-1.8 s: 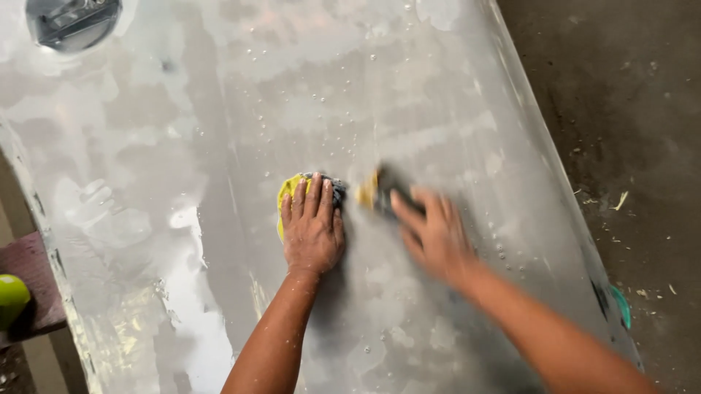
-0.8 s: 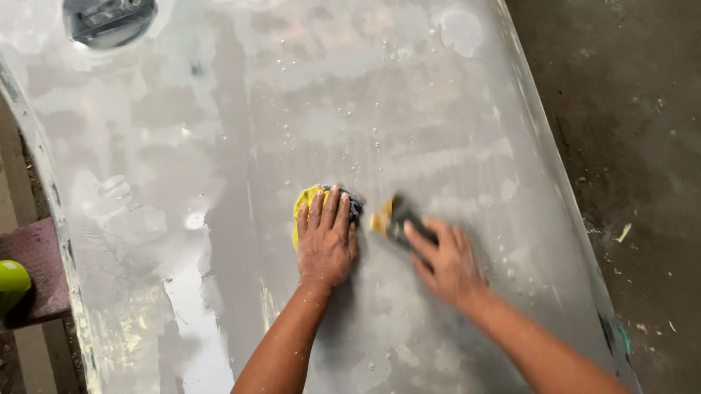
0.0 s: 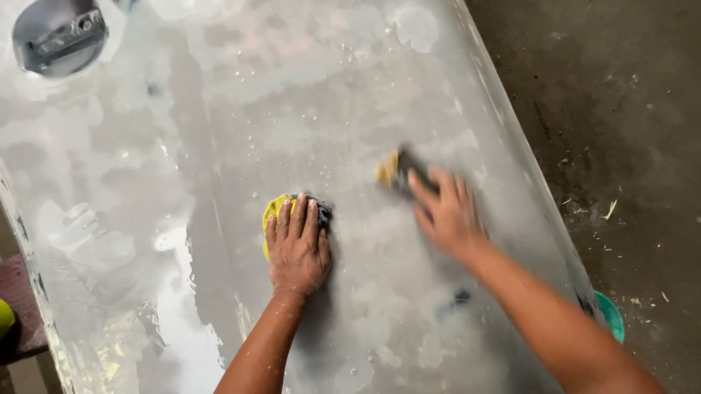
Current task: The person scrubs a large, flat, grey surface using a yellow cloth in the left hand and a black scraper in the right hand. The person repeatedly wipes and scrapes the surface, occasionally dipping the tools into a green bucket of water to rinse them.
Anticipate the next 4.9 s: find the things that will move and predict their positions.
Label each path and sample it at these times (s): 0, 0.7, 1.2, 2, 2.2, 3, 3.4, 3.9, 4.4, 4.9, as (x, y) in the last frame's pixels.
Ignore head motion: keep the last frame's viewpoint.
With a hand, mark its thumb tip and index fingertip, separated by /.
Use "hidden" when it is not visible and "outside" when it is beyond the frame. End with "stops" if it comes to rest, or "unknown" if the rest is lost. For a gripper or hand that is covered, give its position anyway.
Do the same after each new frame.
yellow and grey cloth: (296, 219) (248, 172) (437, 191) (406, 285) (277, 270) (231, 253) stops
black scraper (sanding block) with yellow tip: (427, 195) (464, 274) (465, 268) (493, 261) (452, 295) (344, 205) (344, 196) (367, 315) (317, 164) (276, 132)
left hand: (320, 234)/(310, 204) (268, 180)/(252, 156) (442, 218)/(459, 187) (426, 318)/(431, 285) (299, 287)/(292, 258) (257, 264)/(242, 238) (256, 263)/(239, 237) (253, 266)/(238, 240) (254, 267)/(237, 241) (251, 273)/(235, 247)
right hand: (419, 209)/(411, 176) (455, 292)/(458, 259) (456, 291)/(459, 260) (478, 274)/(494, 244) (445, 316)/(449, 283) (345, 218)/(323, 197) (346, 215)/(325, 187) (364, 335)/(345, 308) (318, 187)/(301, 154) (274, 151)/(263, 118)

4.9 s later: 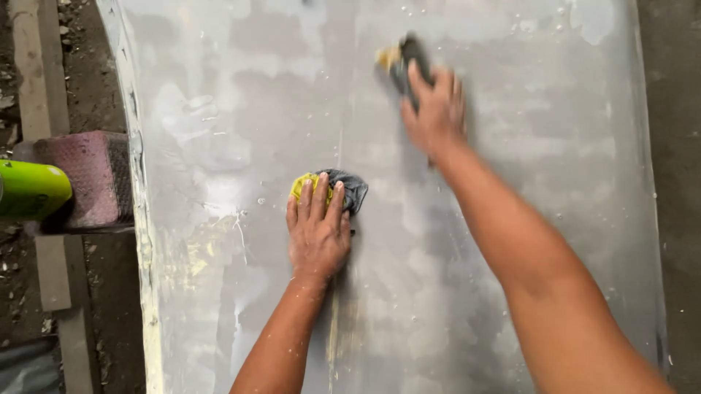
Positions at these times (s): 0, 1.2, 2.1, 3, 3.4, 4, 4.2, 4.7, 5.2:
yellow and grey cloth: (328, 194) (309, 197) (313, 196) (310, 195) (310, 192) (309, 194) (308, 197) (314, 214) (319, 223)
black scraper (sanding block) with yellow tip: (416, 85) (440, 241) (415, 109) (480, 212) (512, 177) (485, 309) (497, 131) (437, 335) (444, 186)
left hand: (344, 218)/(337, 187) (330, 217)/(319, 185) (330, 217)/(318, 186) (329, 213)/(320, 184) (332, 211)/(323, 183) (328, 209)/(318, 180) (326, 211)/(316, 182) (331, 234)/(323, 204) (333, 250)/(331, 217)
right hand: (404, 105)/(410, 66) (432, 262)/(425, 230) (401, 128)/(405, 87) (467, 232)/(473, 194) (494, 193)/(504, 157) (474, 329)/(473, 301) (481, 148)/(492, 112) (425, 350)/(423, 320) (431, 205)/(436, 166)

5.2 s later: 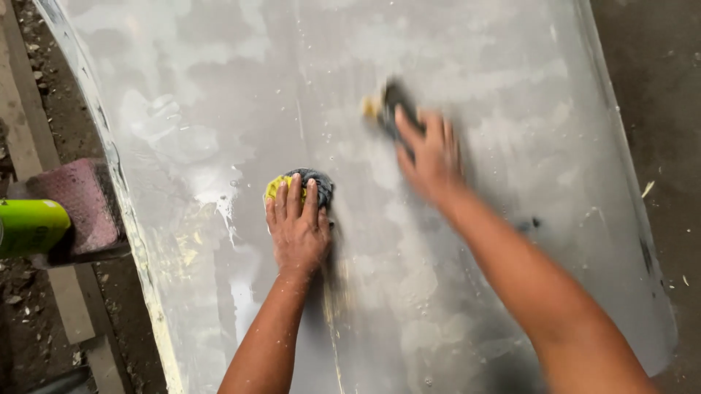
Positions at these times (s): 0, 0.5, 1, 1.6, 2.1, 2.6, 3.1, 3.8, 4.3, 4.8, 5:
black scraper (sanding block) with yellow tip: (409, 129) (403, 62) (424, 246) (385, 184) (352, 55) (384, 221) (397, 254) (459, 197) (455, 37) (463, 252) (454, 93)
right hand: (401, 151)/(396, 112) (396, 90)/(398, 49) (419, 265)/(411, 233) (383, 209)/(367, 172) (345, 79)/(343, 39) (378, 240)/(366, 209) (395, 274)/(382, 244) (450, 217)/(445, 180) (442, 53)/(449, 13) (456, 273)/(452, 242) (441, 112)/(441, 74)

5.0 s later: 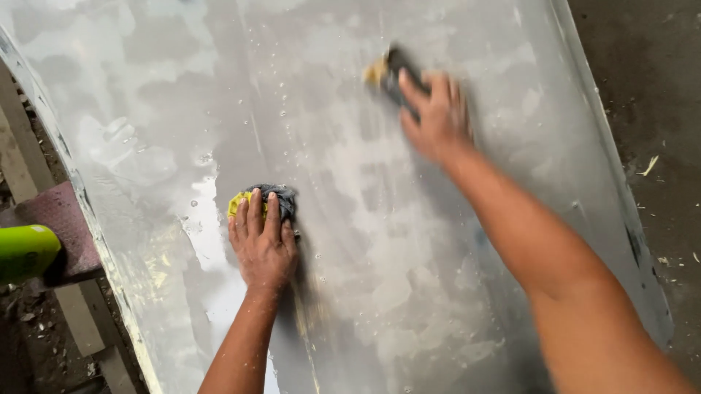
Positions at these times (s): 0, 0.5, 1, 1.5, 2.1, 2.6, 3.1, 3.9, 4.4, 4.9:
yellow and grey cloth: (263, 206) (348, 107) (281, 88) (525, 116) (478, 124) (458, 267) (514, 262) (507, 96) (540, 228) (590, 267)
black scraper (sanding block) with yellow tip: (416, 95) (531, 227) (566, 202) (569, 203) (581, 259) (581, 271) (571, 287) (580, 277) (576, 270) (576, 296)
left hand: (283, 223)/(271, 195) (386, 121)/(362, 90) (304, 102)/(284, 71) (544, 147)/(552, 110) (496, 150)/(500, 116) (475, 294)/(474, 260) (536, 284)/(532, 251) (525, 125)/(524, 91) (553, 253)/(558, 227) (595, 269)/(586, 260)
right hand: (406, 116)/(400, 76) (519, 245)/(534, 208) (544, 217)/(574, 183) (546, 219)/(577, 187) (560, 269)/(590, 243) (562, 273)/(596, 252) (571, 274)/(584, 251) (585, 264)/(582, 245) (593, 256)/(576, 239) (593, 284)/(576, 273)

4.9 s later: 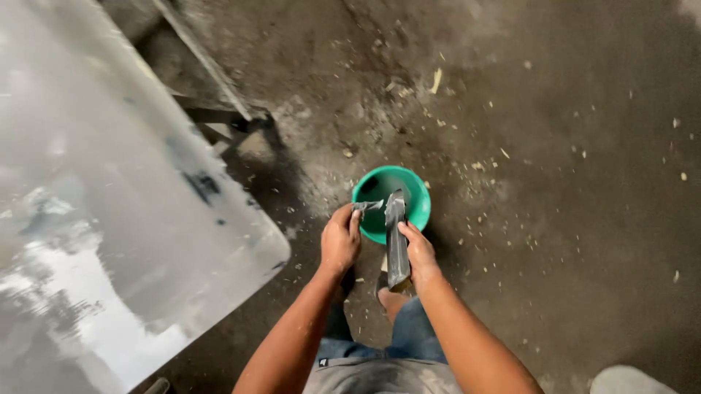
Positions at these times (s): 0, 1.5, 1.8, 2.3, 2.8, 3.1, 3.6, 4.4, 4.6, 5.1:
yellow and grey cloth: (357, 211) (416, 221) (402, 220) (399, 237) (362, 230) (194, 218) (154, 205) (155, 148) (92, 107) (47, 143)
black scraper (sanding block) with yellow tip: (398, 241) (422, 248) (412, 246) (416, 245) (383, 238) (285, 223) (259, 210) (248, 185) (249, 182) (183, 99)
left hand: (356, 212)/(356, 205) (419, 220)/(413, 219) (394, 206)/(390, 207) (404, 219)/(402, 218) (354, 235)/(360, 228) (181, 237)/(189, 221) (202, 206)/(155, 185) (183, 167)/(173, 135) (122, 108)/(97, 89) (76, 148)/(55, 127)
right hand: (402, 224)/(397, 218) (415, 226)/(414, 227) (419, 224)/(413, 224) (420, 224)/(426, 224) (396, 216)/(383, 212) (277, 202)/(284, 175) (252, 219)/(259, 185) (241, 193)/(247, 159) (243, 196)/(247, 159) (178, 105)/(174, 68)

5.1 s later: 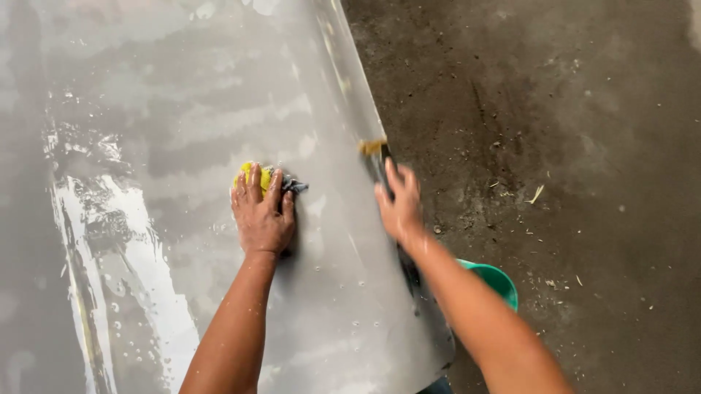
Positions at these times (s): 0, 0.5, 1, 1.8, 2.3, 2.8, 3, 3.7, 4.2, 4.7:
yellow and grey cloth: (268, 183) (273, 179) (331, 211) (245, 218) (241, 217) (238, 216) (240, 217) (241, 221) (240, 220) (236, 212)
black scraper (sanding block) with yellow tip: (383, 184) (403, 231) (414, 246) (408, 285) (385, 182) (378, 133) (392, 171) (389, 165) (378, 121) (429, 282)
left hand: (288, 195)/(279, 171) (296, 192)/(286, 167) (333, 244)/(348, 208) (268, 227)/(254, 204) (263, 226)/(249, 203) (260, 225)/(246, 203) (261, 227)/(247, 204) (262, 230)/(249, 207) (262, 229)/(247, 207) (259, 220)/(243, 197)
right hand: (377, 187)/(389, 158) (395, 244)/(405, 215) (406, 264)/(417, 234) (403, 292)/(394, 265) (383, 196)/(386, 163) (373, 141)/(382, 110) (388, 182)/(397, 149) (385, 176)/(393, 144) (371, 128)/(383, 99) (422, 291)/(432, 261)

